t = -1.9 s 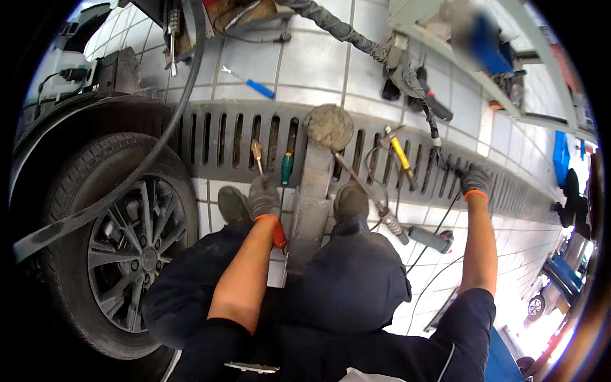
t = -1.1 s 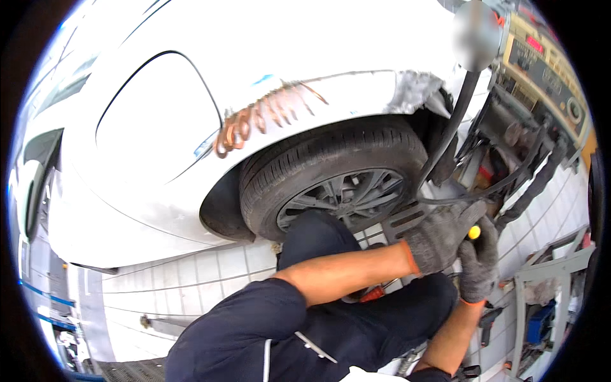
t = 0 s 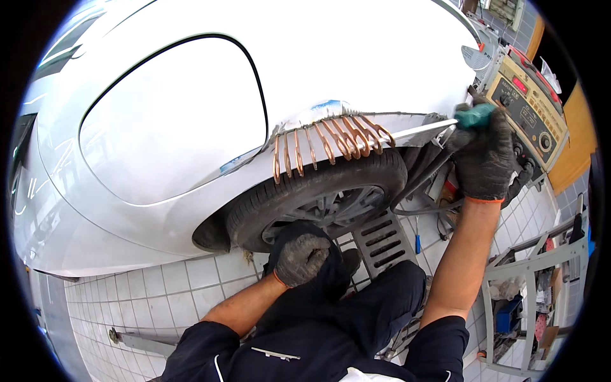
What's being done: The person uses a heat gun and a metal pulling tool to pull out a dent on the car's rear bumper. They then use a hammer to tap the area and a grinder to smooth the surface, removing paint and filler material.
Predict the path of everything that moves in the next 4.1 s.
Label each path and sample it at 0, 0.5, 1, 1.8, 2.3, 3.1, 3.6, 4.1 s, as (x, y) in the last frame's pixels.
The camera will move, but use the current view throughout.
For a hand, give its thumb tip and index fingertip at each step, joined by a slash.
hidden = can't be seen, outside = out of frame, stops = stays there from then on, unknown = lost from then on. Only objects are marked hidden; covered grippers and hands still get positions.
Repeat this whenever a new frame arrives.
green-handled screwdriver: (453, 121) (408, 124) (389, 126) hidden hidden (388, 133) stops
metal slide hammer puller: hidden hidden hidden (399, 335) (389, 329) (484, 325) (490, 326) (384, 306)
left hand: (324, 251)/(326, 245) (326, 251)/(328, 244) (325, 247)/(326, 240) (365, 284)/(355, 275) (408, 256)/(400, 254) (457, 322)/(445, 316) (434, 288)/(449, 318) (352, 211)/(376, 228)
right hand: (499, 115)/(477, 101) (462, 113)/(434, 103) (460, 122)/(427, 120) (422, 337)/(421, 340) (378, 339)/(377, 342) (465, 332)/(450, 355) outside outside

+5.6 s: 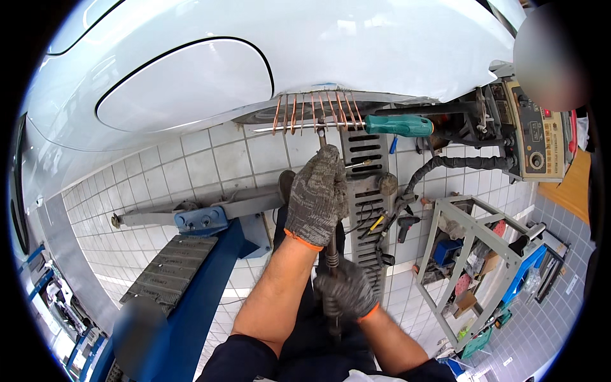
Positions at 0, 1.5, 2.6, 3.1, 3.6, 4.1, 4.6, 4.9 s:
metal slide hammer puller: (330, 234) (323, 229) (322, 228) (325, 231) (325, 230) (321, 224) (316, 229) (314, 234)
left hand: (327, 153)/(337, 172) (322, 153)/(332, 168) (334, 183)/(332, 155) (342, 184)/(335, 165) (334, 185)/(334, 163) (334, 190)/(327, 166) (327, 187)/(325, 165) (328, 191)/(325, 170)
right hand: (315, 281)/(321, 277) (315, 307)/(322, 301) (314, 281)/(319, 276) (319, 294)/(326, 289) (317, 302)/(321, 300) (316, 306)/(322, 302) (308, 280)/(312, 278) (306, 301)/(309, 299)

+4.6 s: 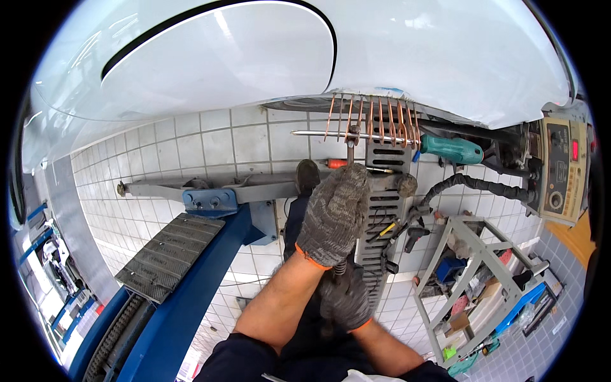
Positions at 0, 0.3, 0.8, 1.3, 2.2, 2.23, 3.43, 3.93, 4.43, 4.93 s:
metal slide hammer puller: (342, 244) (340, 249) (339, 246) (282, 231) (329, 230) (326, 233) (373, 181) (370, 184) (372, 172) (367, 173)
yellow-handled hammer: (388, 229) (388, 229) (388, 229) (388, 229) (387, 222) (388, 223) (386, 163) (372, 175) (386, 173) (391, 156)
left hand: (358, 196)/(361, 173) (358, 202)/(360, 179) (347, 182)/(359, 180) (297, 261)/(313, 289) (319, 233)/(334, 247) (320, 232)/(334, 246) (363, 229)/(370, 219) (350, 214)/(346, 219) (356, 212)/(361, 209) (350, 217)/(358, 215)
right hand: (318, 286)/(323, 284) (311, 307)/(315, 304) (309, 316)/(312, 312) (290, 323)/(295, 299) (384, 220)/(387, 217) (386, 220)/(388, 217) (451, 111)/(421, 86) (447, 116)/(415, 94) (448, 117)/(417, 98) (455, 110)/(427, 84)

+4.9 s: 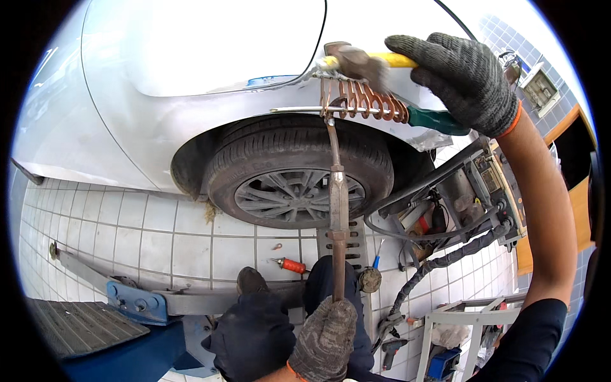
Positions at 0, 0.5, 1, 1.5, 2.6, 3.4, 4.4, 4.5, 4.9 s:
metal slide hammer puller: (339, 244) (343, 244) (347, 243) (344, 244) (334, 244) (343, 242) (335, 277) (330, 290) (354, 301)
yellow-handled hammer: (390, 61) (371, 67) (372, 76) (370, 75) (354, 44) (387, 54) (480, 264) (459, 314) outside
left hand: (323, 308)/(336, 302) (324, 300)/(328, 302) (330, 298)/(341, 300) (328, 298)/(337, 306) (340, 315)/(343, 302) (344, 317)/(347, 302) (345, 333)/(363, 358) (333, 319)/(355, 349) (372, 341)/(369, 353)
right hand: (421, 68)/(394, 36) (411, 72)/(384, 40) (406, 81)/(379, 53) (402, 86)/(373, 49) (399, 65)/(371, 25) (411, 75)/(392, 36) (459, 297)/(447, 280) (427, 354)/(415, 349) outside

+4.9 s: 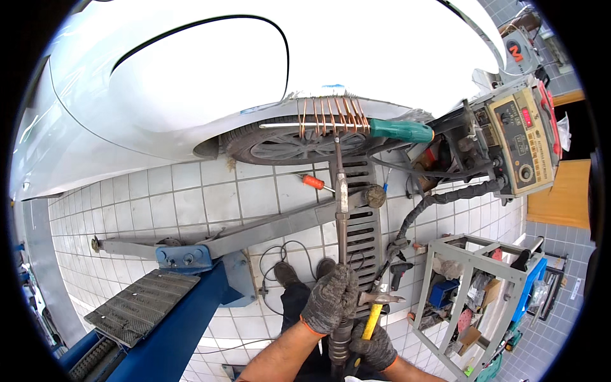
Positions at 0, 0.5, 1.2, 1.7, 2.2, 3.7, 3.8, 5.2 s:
metal slide hammer puller: (343, 244) (348, 252) (347, 258) (364, 237) (377, 230) (361, 233) (362, 233) (372, 227)
yellow-handled hammer: (372, 321) (377, 335) (383, 324) (479, 161) (423, 103) (389, 103) (392, 108) (405, 77)
left hand: (348, 276)/(351, 282) (351, 279)/(356, 297) (365, 289)/(365, 295) (380, 298)/(369, 292) (381, 299)/(369, 287) (370, 286)/(365, 284) (372, 288)/(366, 284) (369, 284)/(373, 269)
right hand: (352, 341)/(355, 336) (351, 353)/(357, 346) (364, 348)/(361, 345) (459, 174)/(458, 152) (427, 119)/(431, 95) (399, 130)/(423, 102) (399, 133)/(422, 103) (407, 90)/(415, 73)

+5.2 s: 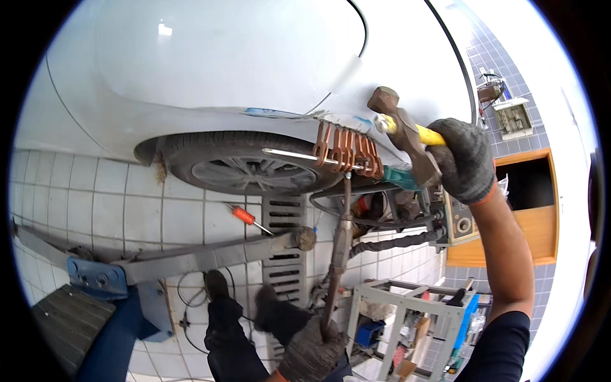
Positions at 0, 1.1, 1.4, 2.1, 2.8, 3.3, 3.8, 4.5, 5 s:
metal slide hammer puller: (336, 273) hidden hidden hidden hidden hidden (308, 231) (304, 232) (298, 272)
yellow-handled hammer: (422, 136) (426, 136) (419, 143) (419, 131) (390, 116) (389, 94) (401, 119) (417, 144) (439, 256)
right hand: (422, 148)/(430, 134) (420, 148)/(427, 133) (422, 157)/(426, 142) (415, 144)/(422, 133) (397, 134)/(413, 122) (393, 121)/(415, 110) (403, 137)/(420, 123) (418, 156)/(425, 144) (434, 244)/(427, 220)

